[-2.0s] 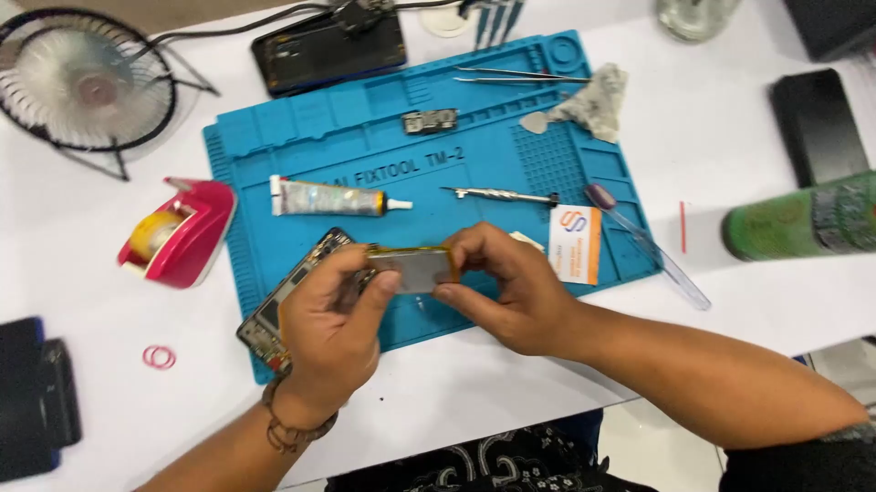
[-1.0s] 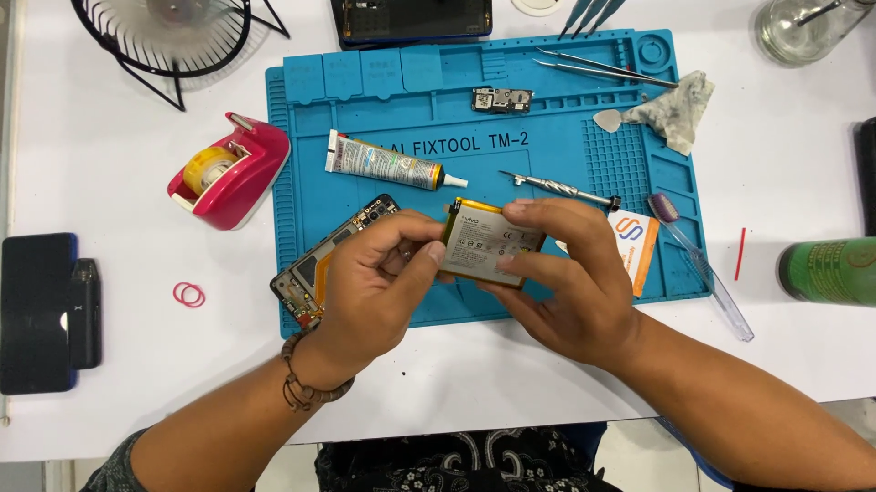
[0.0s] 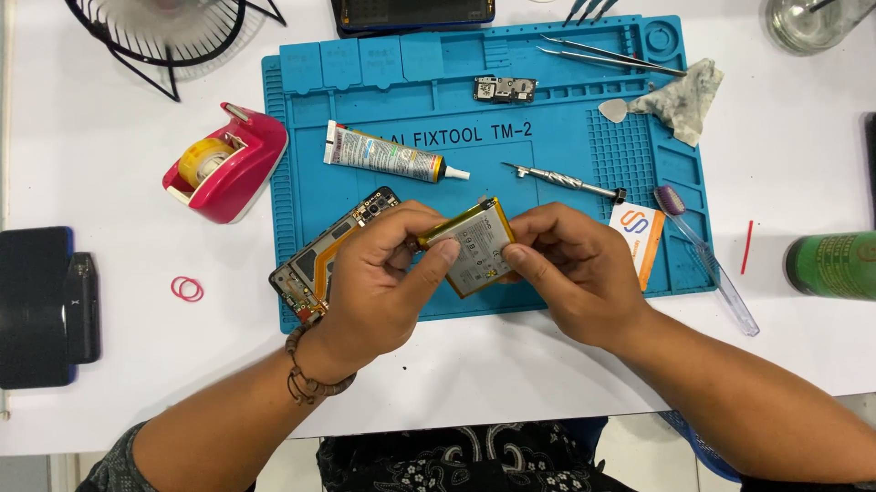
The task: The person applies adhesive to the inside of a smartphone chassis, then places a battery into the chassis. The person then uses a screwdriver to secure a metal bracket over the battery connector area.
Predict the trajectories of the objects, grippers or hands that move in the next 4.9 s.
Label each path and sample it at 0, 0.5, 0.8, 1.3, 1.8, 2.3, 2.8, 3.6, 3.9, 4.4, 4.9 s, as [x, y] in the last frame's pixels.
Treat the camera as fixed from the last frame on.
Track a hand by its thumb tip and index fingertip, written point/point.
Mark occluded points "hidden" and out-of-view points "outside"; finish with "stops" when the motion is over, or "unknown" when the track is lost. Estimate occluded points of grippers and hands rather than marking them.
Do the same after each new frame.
yellow-edged phone battery: [469, 247] [580, 137] [523, 188] [501, 204] [496, 222] [497, 214] [498, 207] stops
open smartphone chassis: [334, 254] [356, 250] [357, 251] [353, 222] [369, 200] [438, 223] [433, 258] [450, 276] [462, 274] [402, 257] [373, 247]
left hand: [448, 244]/[458, 238] [365, 274]/[320, 225] [371, 284]/[344, 215] [367, 212]/[338, 146] [361, 200]/[302, 128] [435, 258]/[378, 150] [429, 302]/[437, 202] [436, 312]/[457, 234] [435, 310]/[458, 231] [395, 299]/[407, 206] [368, 288]/[375, 195]
right hand: [513, 252]/[502, 241] [602, 175]/[609, 153] [561, 202]/[556, 178] [534, 204]/[536, 219] [505, 249]/[502, 243] [471, 288]/[490, 205] [491, 303]/[486, 200] [561, 191]/[559, 172] [859, 364]/[873, 350] [804, 374]/[833, 355] [827, 396]/[831, 396]

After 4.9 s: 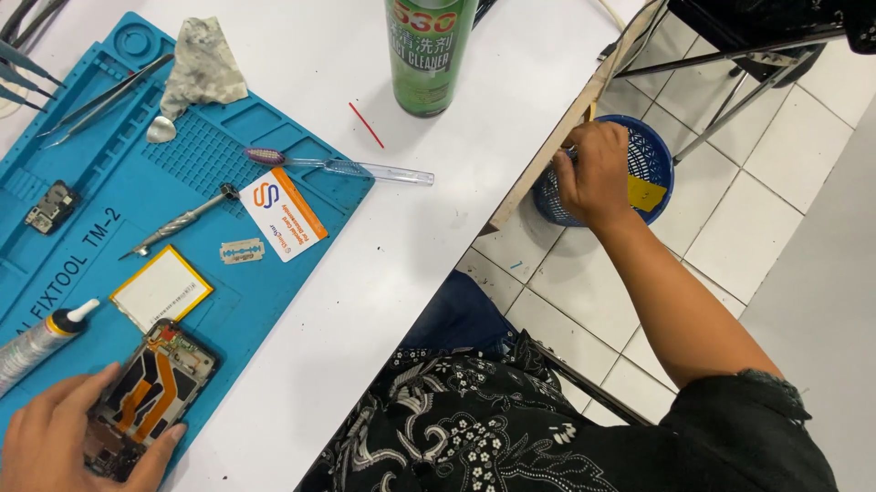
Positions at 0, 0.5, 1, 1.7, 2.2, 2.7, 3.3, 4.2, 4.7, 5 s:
yellow-edged phone battery: [162, 290] [162, 290] [162, 290] [143, 301] [85, 306] [1, 369] stops
open smartphone chassis: [148, 400] [147, 396] [151, 393] [107, 420] [143, 403] stops
silver adhesive tube: [19, 355] [19, 355] [19, 355] [19, 355] [19, 355] outside [62, 370] [119, 354] [121, 369] [114, 371]
small white tube cap: [83, 310] [83, 310] [83, 310] [83, 310] [83, 310] [68, 355] [46, 420] outside stops
wooden desk drawer: [572, 123] [592, 136] [587, 126] hidden hidden hidden hidden hidden hidden hidden
left hand: [187, 428]/[116, 358] [185, 434]/[121, 355] [173, 430]/[112, 364] [134, 457]/[67, 397] [163, 439]/[101, 391] outside outside outside outside outside
right hand: [561, 151]/[568, 146] [591, 155]/[605, 174] [578, 151]/[594, 159] [186, 323]/[134, 300] [106, 307]/[88, 281] outside [29, 431]/[27, 384] [92, 414]/[91, 391] [95, 428]/[94, 404] [86, 430]/[90, 403]

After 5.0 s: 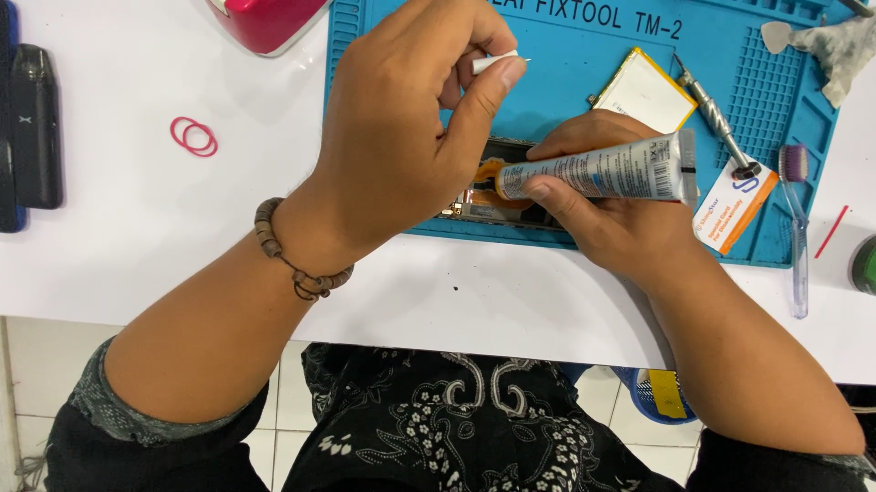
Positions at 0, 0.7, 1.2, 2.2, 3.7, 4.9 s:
silver adhesive tube: [598, 172] [607, 167] [620, 163] [610, 140] [661, 126] [621, 171]
right hand: [531, 180]/[535, 156] [541, 174]/[546, 151] [549, 168]/[552, 158] [548, 140]/[552, 116] [586, 121]/[595, 120] [542, 183]/[543, 171]

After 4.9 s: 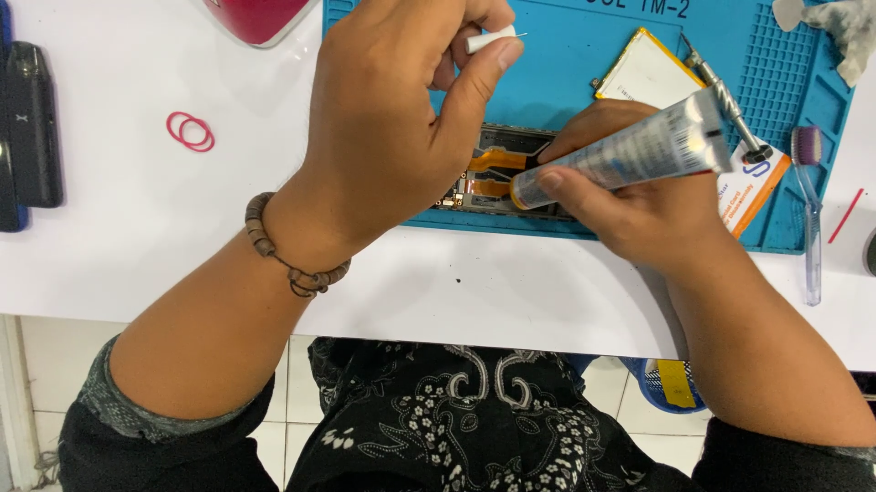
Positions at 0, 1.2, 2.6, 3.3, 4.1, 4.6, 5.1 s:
yellow-edged phone battery: [649, 77] [649, 77] [649, 77] [649, 77] [649, 77] [625, 83] [661, 61]
silver adhesive tube: [623, 156] [674, 168] [743, 111] [742, 143] [673, 77] outside outside
small white tube cap: [490, 38] [491, 48] [551, 120] [557, 130] [456, 102] hidden hidden
left hand: [502, 36]/[493, 52] [502, 46]/[510, 35] [573, 124]/[575, 116] [611, 205]/[577, 19] [611, 184]/outside outside outside
right hand: [541, 170]/[543, 158] [590, 175]/[601, 175] [704, 128]/[673, 89] [654, 168]/[681, 109] [622, 95]/[580, 116] [613, 138]/[664, 42] [649, 82]/[656, 79]

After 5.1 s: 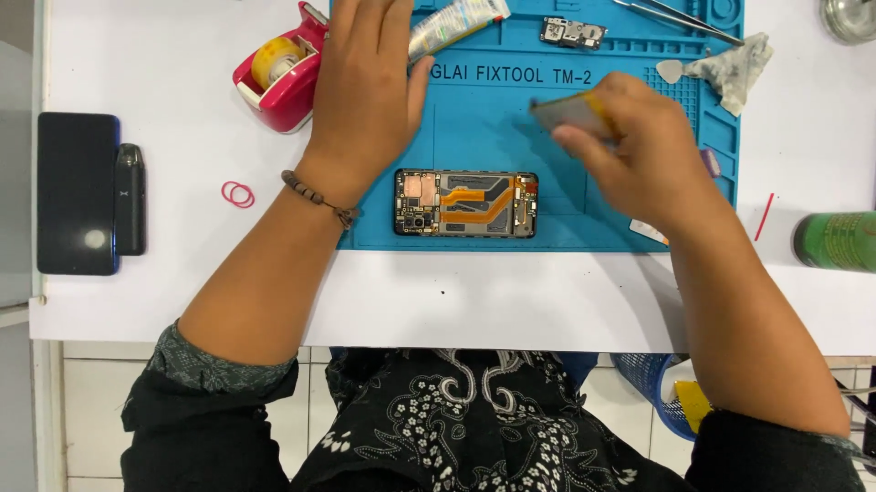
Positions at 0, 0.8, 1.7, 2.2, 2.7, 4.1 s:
yellow-edged phone battery: [575, 116] [485, 208] [471, 204] [467, 203] [469, 205] [475, 197]
open smartphone chassis: [465, 204] [450, 196] [434, 197] [428, 196] [430, 199] [461, 194]
silver adhesive tube: [452, 25] [419, 30] stops
left hand: [435, 54]/outside [425, 224]/[428, 153] [389, 190]/[400, 187] [378, 186]/[395, 191] [382, 191]/[396, 191] [451, 222]/[446, 191]
right hand: [562, 132]/[570, 129] [453, 233]/[464, 172] [444, 233]/[442, 180] [437, 229]/[440, 182] [436, 231]/[444, 183] [483, 251]/[488, 218]

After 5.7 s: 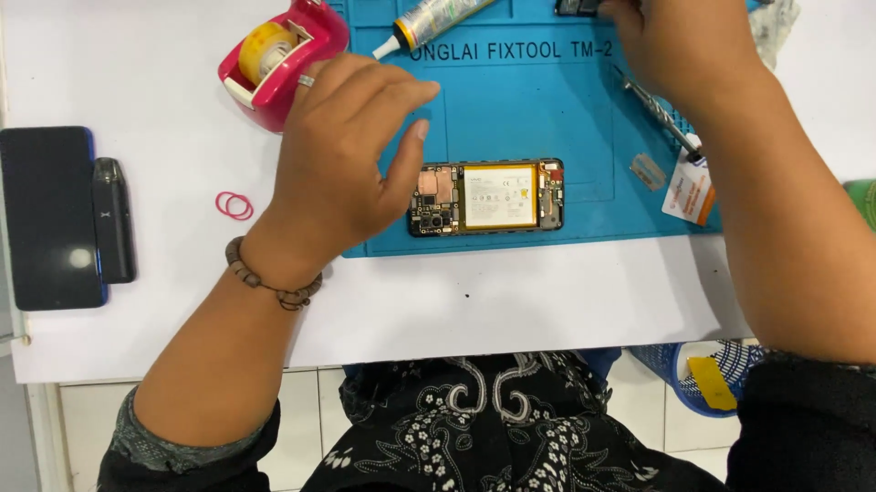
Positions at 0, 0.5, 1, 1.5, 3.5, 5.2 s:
black and silver metal bracket: hidden [596, 87] [579, 67] [559, 64] hidden hidden
left hand: [418, 115]/[430, 89] [419, 123]/[429, 108] [424, 130]/[432, 108] [427, 139]/[436, 113] [431, 151]/[433, 131] [436, 151]/[431, 136]

